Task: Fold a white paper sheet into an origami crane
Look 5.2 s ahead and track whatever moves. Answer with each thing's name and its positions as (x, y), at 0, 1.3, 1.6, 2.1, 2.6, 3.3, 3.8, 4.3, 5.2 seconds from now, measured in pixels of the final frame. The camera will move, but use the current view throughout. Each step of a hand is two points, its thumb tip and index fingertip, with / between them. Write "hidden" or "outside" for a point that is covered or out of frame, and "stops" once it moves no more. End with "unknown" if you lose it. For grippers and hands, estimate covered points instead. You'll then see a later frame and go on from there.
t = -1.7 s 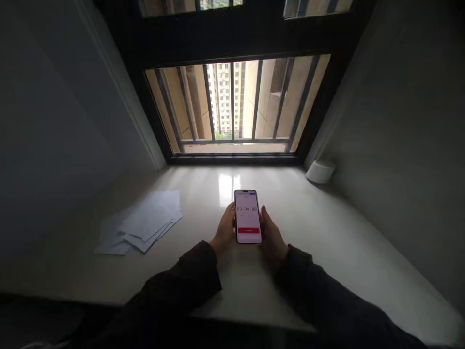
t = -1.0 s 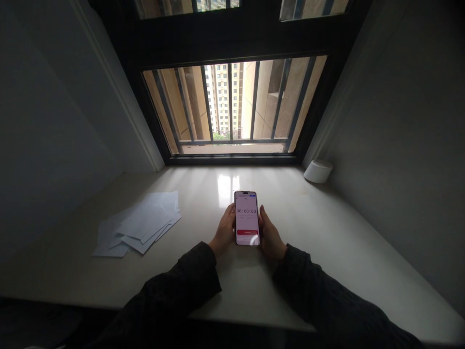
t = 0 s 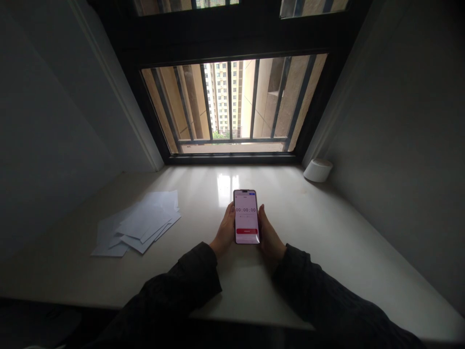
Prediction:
white smartphone with grip: (246, 216) (247, 219) (246, 219) (246, 220) (245, 219) (244, 220) (245, 219) (248, 219) (362, 232)
left hand: (236, 208)/(241, 203) (235, 208)/(242, 207) (235, 207)/(242, 207) (235, 207)/(242, 206) (234, 207)/(240, 205) (235, 208)/(239, 205) (235, 208)/(238, 205) (236, 207)/(241, 204) (170, 218)/(159, 207)
right hand: (262, 206)/(242, 207) (263, 205)/(243, 207) (263, 204)/(243, 208) (264, 205)/(242, 208) (256, 208)/(243, 210) (258, 209)/(242, 214) (258, 209)/(243, 215) (260, 208)/(245, 215) (348, 229)/(354, 223)

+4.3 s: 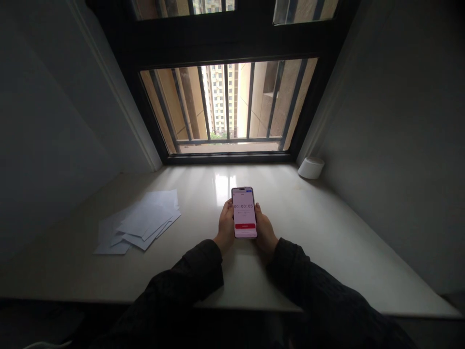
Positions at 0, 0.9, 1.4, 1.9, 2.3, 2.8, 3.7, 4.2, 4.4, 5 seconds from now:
white smartphone with grip: (244, 212) (349, 223) (352, 228) (356, 233) stops
small square white paper sheet: hidden (129, 227) (122, 230) (122, 237) (227, 205) (228, 205) (228, 201) (229, 199) (228, 199) (227, 202)
left hand: (233, 203)/(238, 201) (169, 216)/(158, 206) (160, 218)/(152, 211) (155, 214)/(154, 216) (230, 212)/(237, 205) (217, 202)/(210, 196) (218, 203)/(217, 198) (221, 205)/(220, 197) (221, 204)/(217, 192) (217, 202)/(219, 209)
right hand: (256, 203)/(242, 211) (337, 222)/(343, 216) unknown

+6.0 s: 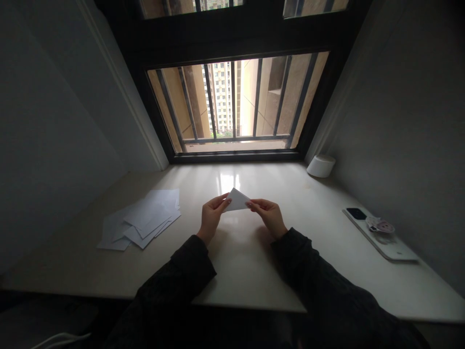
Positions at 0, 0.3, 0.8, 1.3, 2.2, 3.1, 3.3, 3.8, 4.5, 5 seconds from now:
small square white paper sheet: (237, 200) (237, 201) (236, 202) (238, 205) (236, 210) (243, 192) (242, 194) (241, 195) (236, 194) (234, 195)
left hand: (230, 200)/(229, 194) (230, 200)/(228, 194) (229, 201)/(228, 195) (232, 202)/(230, 196) (234, 205)/(233, 200) (234, 190)/(233, 189) (233, 192)/(232, 191) (232, 193)/(233, 193) (229, 190)/(228, 191) (226, 191)/(226, 193)
right hand: (249, 204)/(248, 201) (249, 204)/(248, 196) (248, 205)/(248, 198) (245, 207)/(245, 197) (246, 210)/(242, 201) (236, 194)/(234, 195) (235, 195)/(234, 196) (236, 197)/(234, 198) (235, 196)/(233, 199) (231, 201)/(232, 205)

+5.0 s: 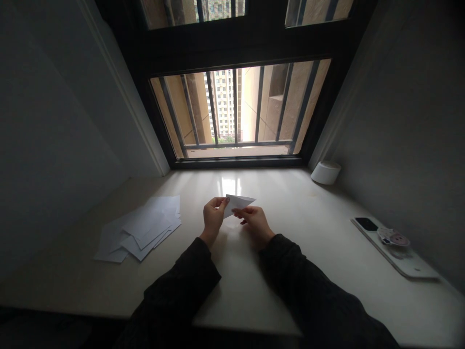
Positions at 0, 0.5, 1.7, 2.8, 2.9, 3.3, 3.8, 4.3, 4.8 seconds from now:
left hand: (229, 199)/(228, 201) (226, 198)/(227, 201) (240, 208)/(240, 211) (235, 204)/(236, 205) (237, 206)/(238, 207) (224, 197)/(225, 197) (219, 194)/(219, 194) (213, 194)/(214, 202) (223, 195)/(222, 189)
right hand: (234, 209)/(235, 214) (235, 208)/(236, 214) (259, 194)/(256, 198) (243, 206)/(241, 210) (242, 206)/(240, 210) (239, 210)/(238, 217) (238, 210)/(239, 217) (238, 210)/(238, 218) (241, 208)/(241, 215)

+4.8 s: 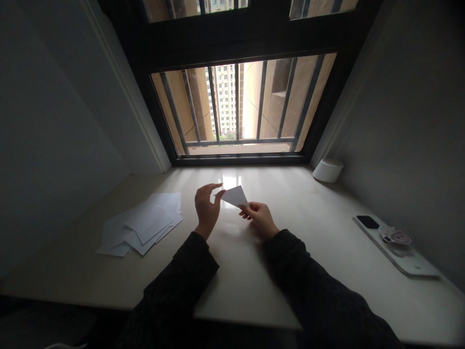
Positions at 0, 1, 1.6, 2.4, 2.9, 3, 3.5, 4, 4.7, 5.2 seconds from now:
small square white paper sheet: (233, 196) (236, 204) (235, 196) (245, 171) (255, 165) (244, 177) (231, 183) (221, 175) (238, 197) (239, 197)
left hand: (224, 191)/(222, 186) (230, 199)/(228, 201) (224, 193)/(224, 195) (352, 343)/(341, 332) outside (267, 265)/(266, 238) (223, 185)/(222, 187) (214, 178)/(213, 182) (228, 196)/(227, 198) (226, 199)/(226, 196)
right hand: (241, 204)/(241, 211) (239, 228)/(241, 189) (248, 202)/(247, 202) (251, 179)/(253, 181) (261, 180)/(261, 181) (256, 188)/(256, 187) (246, 195)/(255, 179) outside (246, 207)/(249, 192) (250, 201)/(250, 198)

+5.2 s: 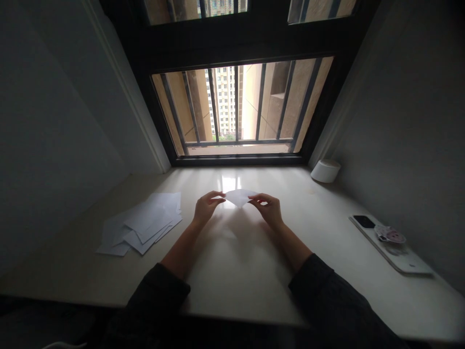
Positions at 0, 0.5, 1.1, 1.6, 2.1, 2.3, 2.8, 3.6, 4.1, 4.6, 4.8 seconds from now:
small square white paper sheet: (239, 197) (237, 200) (235, 196) (236, 191) (237, 190) (237, 193) (231, 196) (235, 201) stops
right hand: (250, 201)/(249, 198) (247, 202)/(248, 197) (251, 199)/(250, 195) (251, 198)/(252, 195) (250, 195)/(252, 196) (250, 197)/(251, 197) (244, 200)/(245, 201) (242, 201)/(242, 195) (243, 201)/(242, 196) (242, 202)/(240, 197) (242, 197)/(246, 188)

